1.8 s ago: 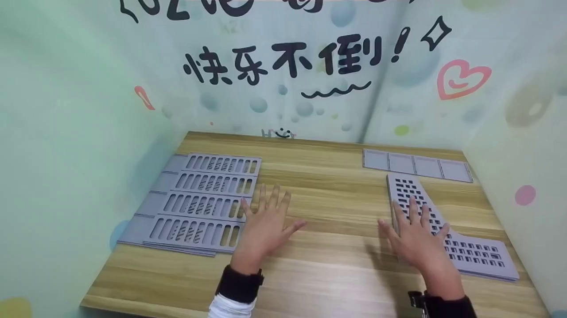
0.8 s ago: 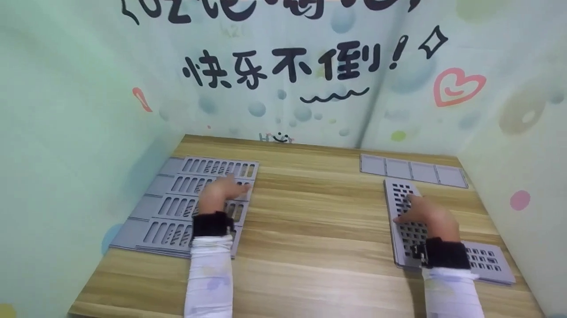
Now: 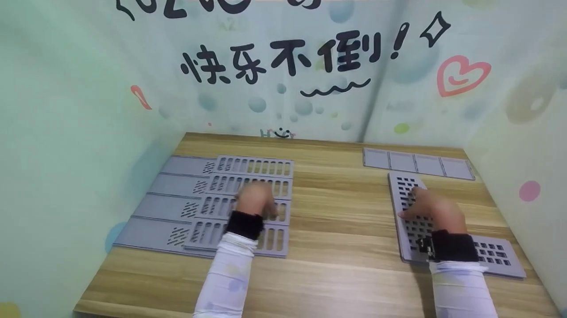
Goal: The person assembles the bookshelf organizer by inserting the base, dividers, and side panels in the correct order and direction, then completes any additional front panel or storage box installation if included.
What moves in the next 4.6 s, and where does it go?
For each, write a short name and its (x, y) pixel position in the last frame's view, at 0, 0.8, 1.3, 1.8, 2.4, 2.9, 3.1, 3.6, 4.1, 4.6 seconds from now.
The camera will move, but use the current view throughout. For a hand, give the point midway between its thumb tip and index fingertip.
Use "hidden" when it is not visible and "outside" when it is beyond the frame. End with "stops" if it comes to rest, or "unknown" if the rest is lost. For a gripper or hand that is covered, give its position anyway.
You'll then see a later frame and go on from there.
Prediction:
grey slotted base plate: (246, 203) (301, 228) (298, 225) stops
grey L-shaped lattice divider: (423, 225) (431, 198) (394, 151) (372, 148) (364, 148) (362, 147) (360, 146) (303, 144) (284, 143) (285, 143)
left hand: (271, 209) (323, 236) (320, 228) (319, 225) (320, 216) stops
right hand: (405, 198) (435, 156) (411, 126) (385, 122) (374, 123) (380, 147) (384, 158) (327, 153) (309, 152) (338, 136)

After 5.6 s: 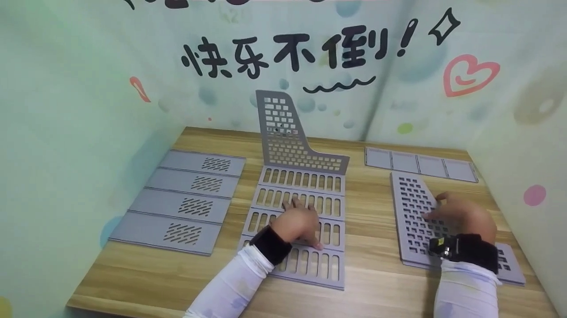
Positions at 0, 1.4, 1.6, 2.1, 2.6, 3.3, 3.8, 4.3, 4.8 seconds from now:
grey L-shaped lattice divider: (423, 226) (396, 163) (389, 165) (376, 171) (368, 171) (370, 172) (368, 171) (358, 169) (342, 166)
right hand: (429, 202) (406, 143) (399, 147) (387, 151) (379, 150) (412, 181) (419, 184) (407, 181) (391, 179)

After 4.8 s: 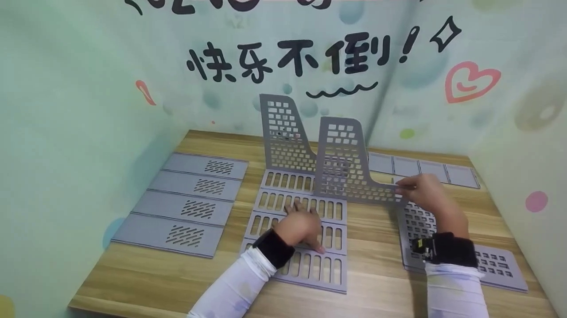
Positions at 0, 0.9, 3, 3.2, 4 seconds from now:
grey slotted base plate: (299, 224) (299, 225) (299, 209) stops
grey L-shaped lattice divider: (345, 170) (307, 165) (282, 155) stops
grey L-shaped lattice divider: (422, 231) (422, 231) (424, 228) (429, 223) (402, 185)
left hand: (319, 222) (319, 223) (326, 241) (326, 241) (326, 234)
right hand: (393, 183) (356, 180) (423, 205) (434, 188) (412, 158)

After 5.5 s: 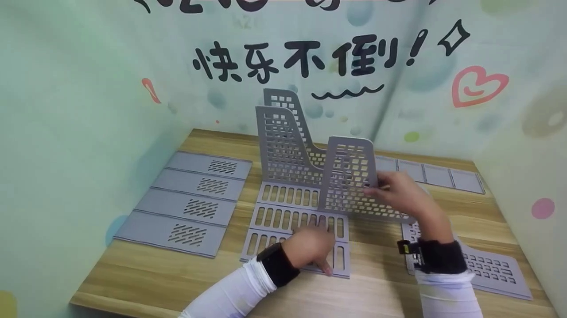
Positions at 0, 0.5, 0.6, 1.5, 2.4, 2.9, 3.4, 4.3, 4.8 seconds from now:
grey slotted base plate: (302, 210) (302, 211) (302, 211) (300, 215) (301, 216) (308, 206) (310, 197) stops
grey L-shaped lattice divider: (350, 185) (351, 185) (351, 186) (280, 175) (296, 157) stops
grey L-shaped lattice divider: (416, 240) (416, 240) (416, 240) (416, 240) (416, 240) (436, 233) (428, 222) (411, 197) (401, 196)
left hand: (328, 245) (328, 244) (328, 244) (327, 245) (327, 248) (335, 239) (333, 228) stops
right hand: (363, 183) (403, 203) (403, 203) (332, 190) (392, 179) (429, 206) unknown

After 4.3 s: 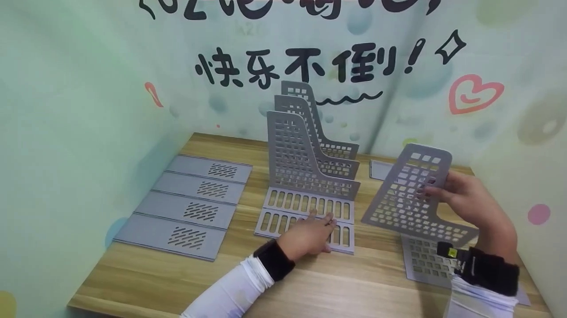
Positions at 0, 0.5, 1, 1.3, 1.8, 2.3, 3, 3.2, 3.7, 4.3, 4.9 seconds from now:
grey slotted base plate: (310, 200) (310, 200) (309, 200) (296, 201) (293, 202) (288, 203) (303, 224) (304, 224) (304, 224) (307, 220) (307, 220)
grey L-shaped lattice divider: (408, 202) (399, 201) (371, 198) (340, 191) (338, 190) (329, 190) (288, 184) (288, 184) stops
grey L-shaped lattice divider: (427, 257) (427, 257) (427, 257) (427, 257) (427, 257) (427, 257) (427, 257) (427, 257) (427, 257) (428, 232) (426, 197)
left hand: (332, 230) (330, 232) (330, 236) (328, 239) (329, 239) (337, 248) (332, 255) (333, 254) (341, 254) (342, 242) (341, 240)
right hand: (421, 178) (406, 181) (378, 180) (349, 178) (384, 212) (383, 212) (348, 206) (351, 205) (410, 195) (421, 216) (424, 184)

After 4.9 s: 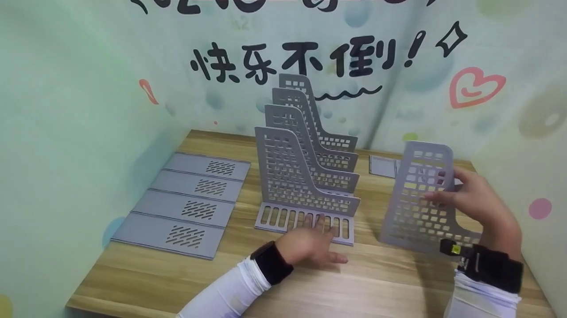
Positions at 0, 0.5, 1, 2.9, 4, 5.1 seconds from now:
grey slotted base plate: (306, 217) (305, 217) (305, 218) hidden (328, 219) (330, 220)
grey L-shaped lattice divider: (424, 210) (405, 214) (397, 221) (278, 202) stops
left hand: (341, 237) (338, 241) (335, 237) (259, 207) (259, 192) (262, 210)
right hand: (424, 180) (412, 199) (405, 204) (279, 194) (377, 184) (359, 198)

